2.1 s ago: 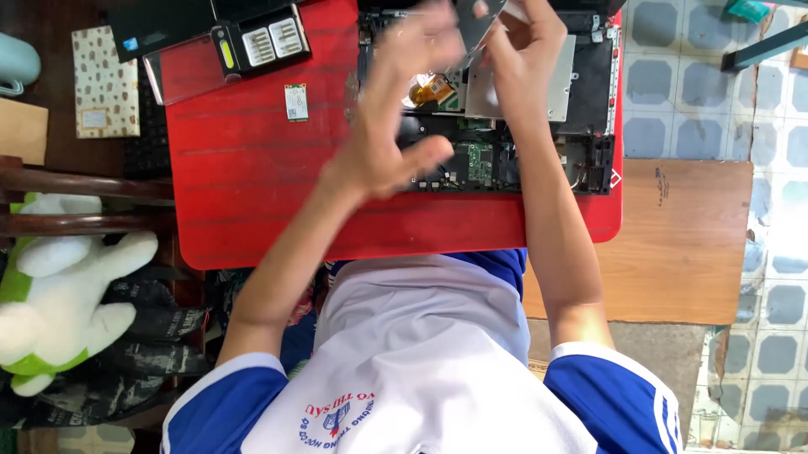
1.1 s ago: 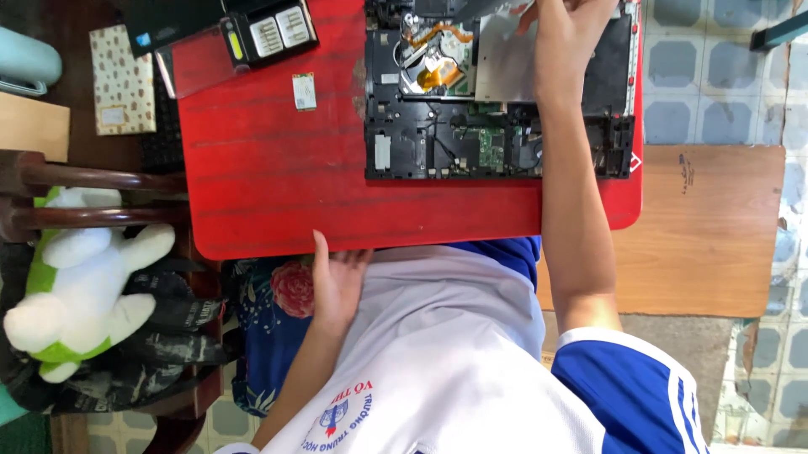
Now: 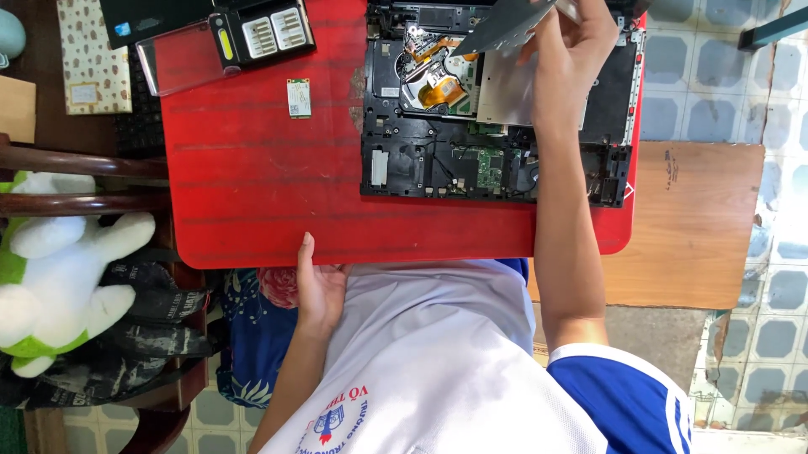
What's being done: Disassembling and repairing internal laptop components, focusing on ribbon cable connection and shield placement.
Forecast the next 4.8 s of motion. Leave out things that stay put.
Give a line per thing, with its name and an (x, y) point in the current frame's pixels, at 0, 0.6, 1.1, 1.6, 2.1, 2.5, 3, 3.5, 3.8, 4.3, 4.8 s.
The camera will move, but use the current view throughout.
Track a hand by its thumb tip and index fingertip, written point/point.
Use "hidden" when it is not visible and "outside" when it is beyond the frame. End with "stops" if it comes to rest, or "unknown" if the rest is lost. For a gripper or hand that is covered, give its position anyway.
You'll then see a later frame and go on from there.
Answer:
perforated silver metal shield plate: (502, 25) (479, 43) (460, 63) (443, 71) (428, 64) (415, 50) (422, 52) (435, 66) (433, 74) (427, 68) (434, 63)
white precision screwdriver: (568, 10) (546, 16) (507, 34) (489, 45) (483, 46) (478, 46) (472, 47) (473, 59) (474, 66) (471, 62) (467, 58)
left hand: (307, 237)/(316, 219) (410, 160)/(405, 162) (462, 69)/(459, 30) (447, 70)/(449, 42) (434, 64)/(438, 48) (415, 55)/(422, 41) (420, 57)/(424, 45) (439, 72)/(443, 49) (442, 75)/(447, 53) (436, 73)/(437, 43) (432, 71)/(435, 42)
right hand: (548, 3)/outside (511, 11)/(510, 7) (474, 39)/(482, 16) (460, 50)/(465, 27) (455, 50)/(461, 29) (474, 40)/(465, 36) (464, 50)/(458, 46) (465, 51)/(459, 37) (456, 57)/(455, 27) (451, 59)/(453, 23) (466, 52)/(459, 24)

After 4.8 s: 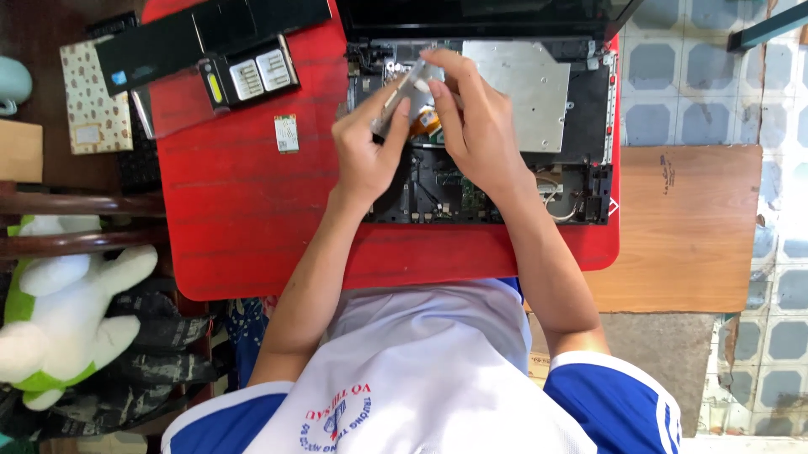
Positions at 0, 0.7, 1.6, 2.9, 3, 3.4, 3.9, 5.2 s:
white precision screwdriver: (437, 91) (435, 88) (451, 98) (464, 86) (460, 84) (455, 86) (461, 88) (480, 80)
left hand: (406, 103)/(407, 75) (389, 96)/(391, 69) (390, 97)/(390, 71) (397, 103)/(397, 77) (398, 103)/(396, 76) (408, 110)/(406, 82) stops
right hand: (435, 86)/(426, 60) (437, 86)/(434, 59) (440, 91)/(436, 66) (467, 73)/(454, 62) (469, 73)/(456, 59) (445, 82)/(443, 66) (445, 82)/(438, 72) (466, 66)/(465, 58)

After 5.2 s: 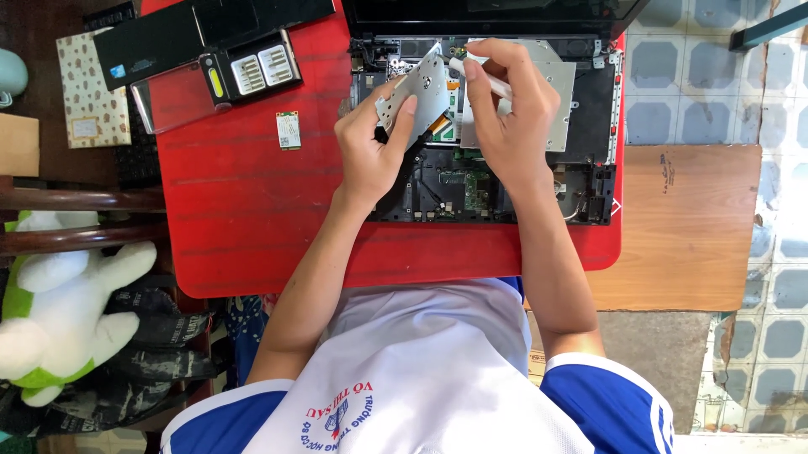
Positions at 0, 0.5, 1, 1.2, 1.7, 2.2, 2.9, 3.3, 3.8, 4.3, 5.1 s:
perforated silver metal shield plate: (419, 93) (417, 92) (417, 93) (414, 93) (418, 95) (419, 94) (420, 95) (422, 95) (418, 95) (412, 87) (401, 95)
white precision screwdriver: (485, 78) (477, 77) (474, 69) (470, 72) (474, 75) (480, 74) (478, 71) (482, 79) (476, 73) (472, 68) (465, 75)
left hand: (410, 103)/(409, 80) (411, 102)/(406, 77) (410, 102)/(407, 80) (408, 102)/(403, 81) (411, 104)/(409, 82) (411, 105)/(407, 83) (414, 106)/(408, 82) (414, 105)/(410, 82) (414, 106)/(409, 84) (408, 100)/(410, 74) (404, 115)/(382, 48)
right hand: (471, 64)/(470, 55) (462, 67)/(461, 57) (463, 67)/(458, 55) (468, 67)/(456, 58) (462, 72)/(460, 38) (461, 68)/(470, 41) (463, 68)/(467, 38) (465, 67)/(460, 49) (461, 70)/(468, 36) (459, 69)/(464, 41) (453, 74)/(452, 48)

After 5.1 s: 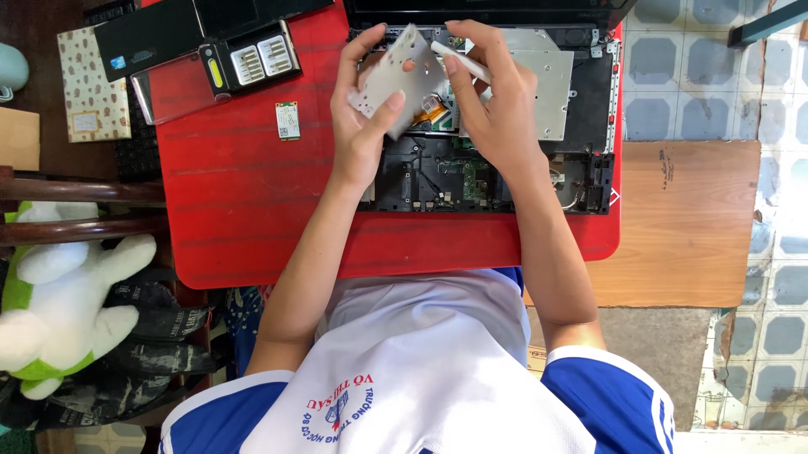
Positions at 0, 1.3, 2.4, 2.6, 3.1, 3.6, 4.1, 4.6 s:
perforated silver metal shield plate: (399, 79) (412, 72) (409, 69) (409, 68) (407, 63) (395, 54) (387, 45) (364, 41)
left hand: (402, 99)/(379, 33) (383, 96)/(380, 34) (380, 98)/(378, 34) (381, 98)/(377, 33) (377, 98)/(377, 33) (364, 91)/(362, 26) (346, 86)/(356, 20) (301, 59)/(328, 26)
right hand: (451, 59)/(449, 33) (462, 62)/(455, 41) (453, 63)/(450, 44) (452, 65)/(450, 45) (451, 65)/(448, 48) (445, 70)/(443, 47) (435, 68)/(433, 45) (434, 61)/(434, 41)

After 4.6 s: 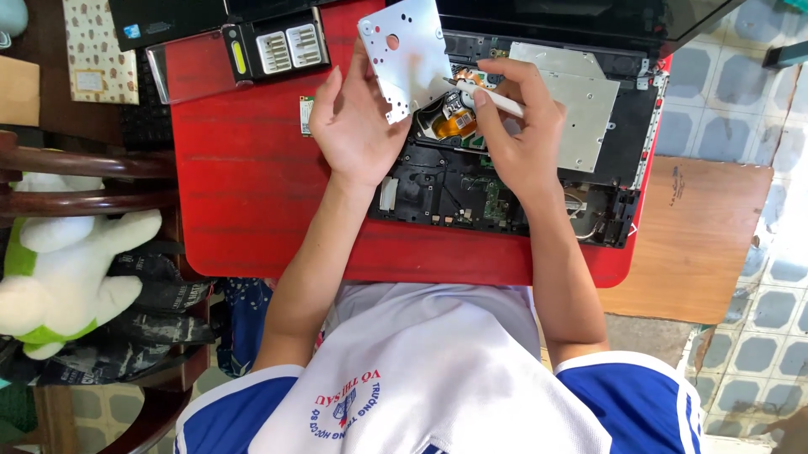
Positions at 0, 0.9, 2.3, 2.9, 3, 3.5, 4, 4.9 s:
perforated silver metal shield plate: (407, 57) (415, 63) (439, 87) (445, 100) (449, 102) (454, 86) (460, 74) (470, 88)
white precision screwdriver: (491, 97) (513, 47) (511, 93) (516, 97) (515, 94) (518, 93) (531, 89) (552, 88)
left hand: (339, 70)/(370, 35) (370, 64)/(381, 58) (393, 84)/(405, 49) (401, 99)/(411, 62) (403, 99)/(414, 66) (390, 81)/(422, 68) (450, 101)/(450, 68) (461, 108)/(463, 86)
right hand: (479, 91)/(482, 71) (517, 63)/(498, 51) (483, 79)/(483, 90) (486, 89)/(487, 98) (488, 90)/(489, 97) (493, 80)/(492, 91) (507, 68)/(501, 82) (541, 79)/(535, 77)

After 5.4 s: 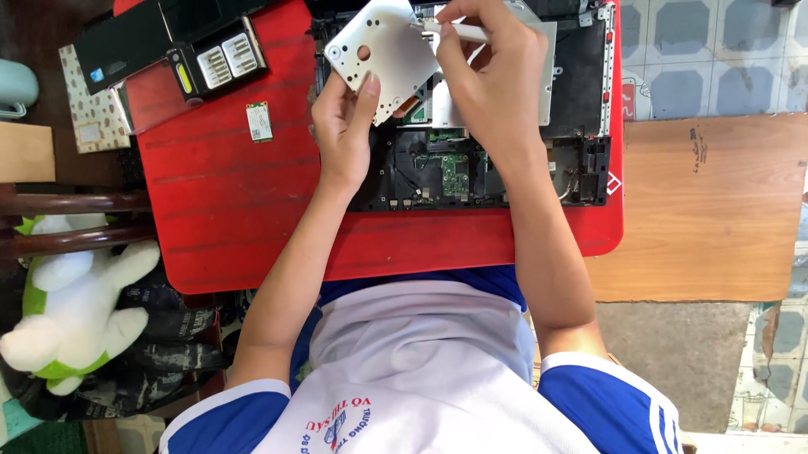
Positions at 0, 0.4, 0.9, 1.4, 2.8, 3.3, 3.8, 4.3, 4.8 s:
perforated silver metal shield plate: (381, 57) (376, 60) (385, 56) (370, 19) (360, 38) stops
white precision screwdriver: (460, 30) (464, 30) (468, 24) (451, 13) (431, 19) (424, 12) (422, 25) (431, 30) (406, 62)
left hand: (373, 81)/(371, 50) (366, 85)/(362, 52) (378, 90)/(381, 63) (356, 45)/(370, 22) (342, 62)/(357, 66) (340, 56)/(344, 83) (340, 49)/(350, 68) (338, 53)/(354, 66) (339, 46)/(343, 5)
right hand: (451, 28)/(441, 26) (448, 12)/(437, 22) (459, 3)/(444, 22) (434, 8)/outside (409, 15)/(413, 9) (413, 17)/outside (406, 13)/(405, 20) (417, 12)/(413, 6) (388, 55)/(381, 52)

